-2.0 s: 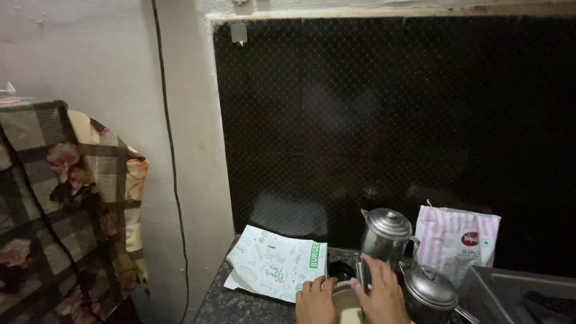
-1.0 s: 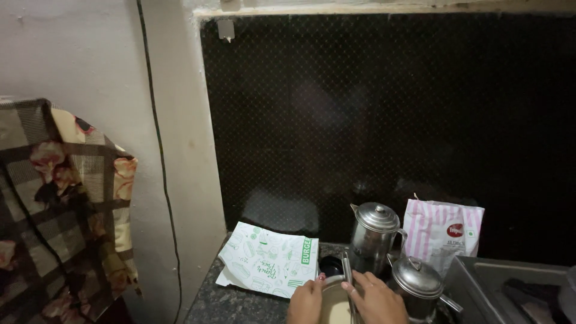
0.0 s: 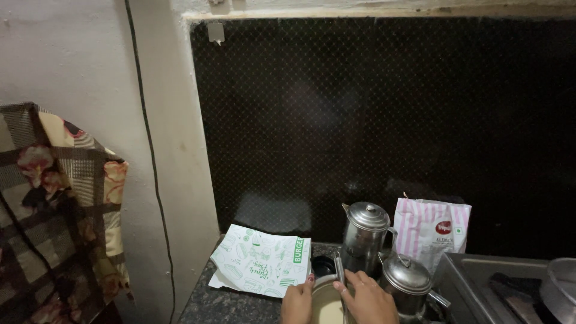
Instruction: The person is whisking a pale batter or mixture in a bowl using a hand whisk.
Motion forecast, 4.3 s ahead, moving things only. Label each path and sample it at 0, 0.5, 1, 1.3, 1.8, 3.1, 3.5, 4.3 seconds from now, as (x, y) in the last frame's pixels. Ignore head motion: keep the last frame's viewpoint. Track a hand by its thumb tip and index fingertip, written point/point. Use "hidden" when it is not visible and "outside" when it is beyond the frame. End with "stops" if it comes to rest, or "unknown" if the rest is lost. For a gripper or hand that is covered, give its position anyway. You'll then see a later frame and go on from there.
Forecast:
black measuring cup: (322, 266) (322, 266) (322, 266) (322, 266) (322, 268) (331, 281) (333, 284) (329, 278)
left hand: (310, 277)/(310, 287) (311, 277)/(310, 289) (310, 274)/(309, 289) (309, 274)/(311, 286) (304, 278)/(307, 274) (293, 288)/(298, 278) (293, 290)/(298, 281) (289, 291)/(295, 280)
right hand: (336, 283)/(346, 273) (337, 282)/(349, 272) (336, 282)/(346, 270) (338, 281)/(348, 269) (340, 283)/(349, 271) (350, 292)/(352, 272) stops

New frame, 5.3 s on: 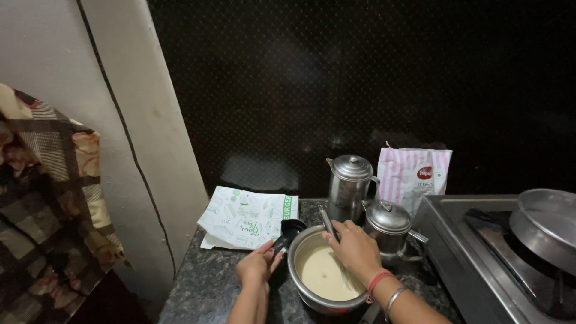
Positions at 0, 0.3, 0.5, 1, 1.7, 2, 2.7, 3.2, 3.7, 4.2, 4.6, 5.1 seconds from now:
steel hand whisk: (337, 248) (337, 248) (337, 248) (337, 248) (313, 252) (319, 243) (339, 242) (341, 256) (319, 268) (314, 264) (313, 244) (326, 237)
left hand: (271, 252)/(273, 243) (274, 250)/(277, 244) (273, 239)/(276, 243) (296, 243)/(291, 241) (295, 237)/(294, 235) stops
right hand: (324, 235)/(333, 223) (324, 234)/(333, 222) (323, 234)/(333, 222) (323, 234)/(332, 223) (313, 251)/(317, 226) (318, 239)/(325, 230) (342, 226)/(354, 232) (345, 246)/(349, 252) (325, 257)/(325, 265) (319, 247)/(318, 258) (321, 226)/(325, 235) (333, 222)/(338, 227)

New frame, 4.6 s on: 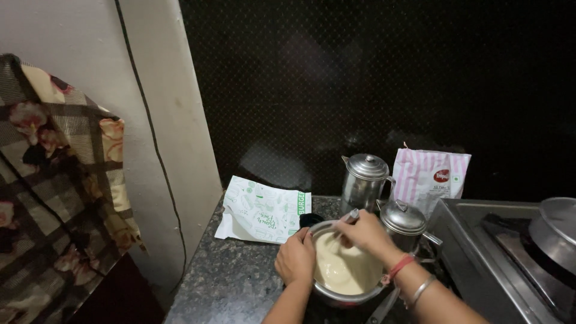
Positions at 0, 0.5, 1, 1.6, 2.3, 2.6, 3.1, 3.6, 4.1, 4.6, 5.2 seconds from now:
steel hand whisk: (337, 237) (350, 231) (358, 231) (344, 228) (338, 249) (370, 241) (373, 249) (370, 260) (355, 264) (337, 253) (339, 257)
right hand: (337, 223)/(339, 233) (348, 221)/(352, 226) (353, 220)/(360, 226) (342, 220)/(346, 225) (335, 238)/(331, 247) (368, 231)/(371, 236) (370, 239)/(371, 245) (365, 257)/(367, 262) (350, 253)/(349, 267) (334, 240)/(332, 251) (334, 248)/(331, 258)

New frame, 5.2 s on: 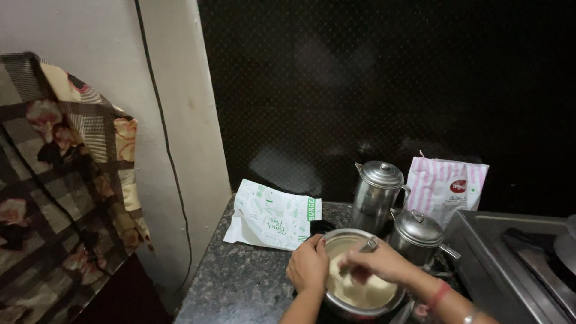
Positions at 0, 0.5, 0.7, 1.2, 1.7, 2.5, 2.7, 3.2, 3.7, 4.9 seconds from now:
steel hand whisk: (352, 264) (354, 246) (355, 274) (346, 254) (362, 245) (350, 270) (386, 270) (355, 275) (358, 252) (415, 203)
right hand: (348, 254)/(344, 265) (351, 238)/(348, 244) (350, 263)/(349, 277) (346, 246)/(342, 252) (360, 239)/(361, 243) (342, 264)/(344, 273) (378, 269)/(383, 276) (352, 258)/(348, 266) (360, 246)/(354, 248) (420, 191)/(405, 199)

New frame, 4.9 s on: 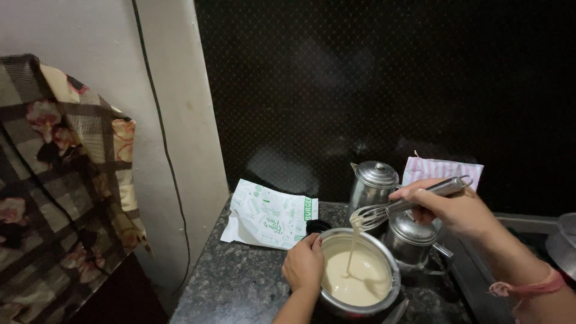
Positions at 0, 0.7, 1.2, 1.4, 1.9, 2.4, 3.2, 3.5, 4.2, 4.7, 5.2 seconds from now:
steel hand whisk: (407, 203) (349, 258) (350, 245) (349, 271) (343, 247) (379, 248) (364, 244) (356, 273) (359, 271) (358, 247) (386, 273)
right hand: (411, 191)/(398, 199) (358, 244)/(350, 248) (354, 235)/(354, 239) (346, 251)/(342, 264) (345, 235)/(343, 241) (379, 240)/(382, 247) (365, 239)/(367, 239) (359, 252)/(354, 266) (364, 252)/(357, 262) (364, 237)/(360, 245) (383, 262)/(383, 270)

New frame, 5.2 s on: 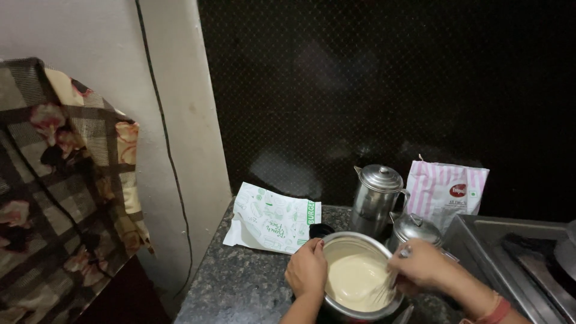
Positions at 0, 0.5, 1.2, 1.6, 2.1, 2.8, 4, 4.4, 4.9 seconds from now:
steel hand whisk: (391, 276) (357, 275) (342, 268) (387, 259) (361, 283) (354, 275) (401, 249) (403, 239) (401, 240)
right hand: (387, 265)/(387, 274) (360, 253)/(353, 266) (344, 248)/(340, 259) (385, 249)/(386, 258) (358, 262)/(356, 278) (348, 258)/(348, 273) (400, 239)/(397, 246) (406, 225)/(395, 233) (403, 224)/(393, 235)

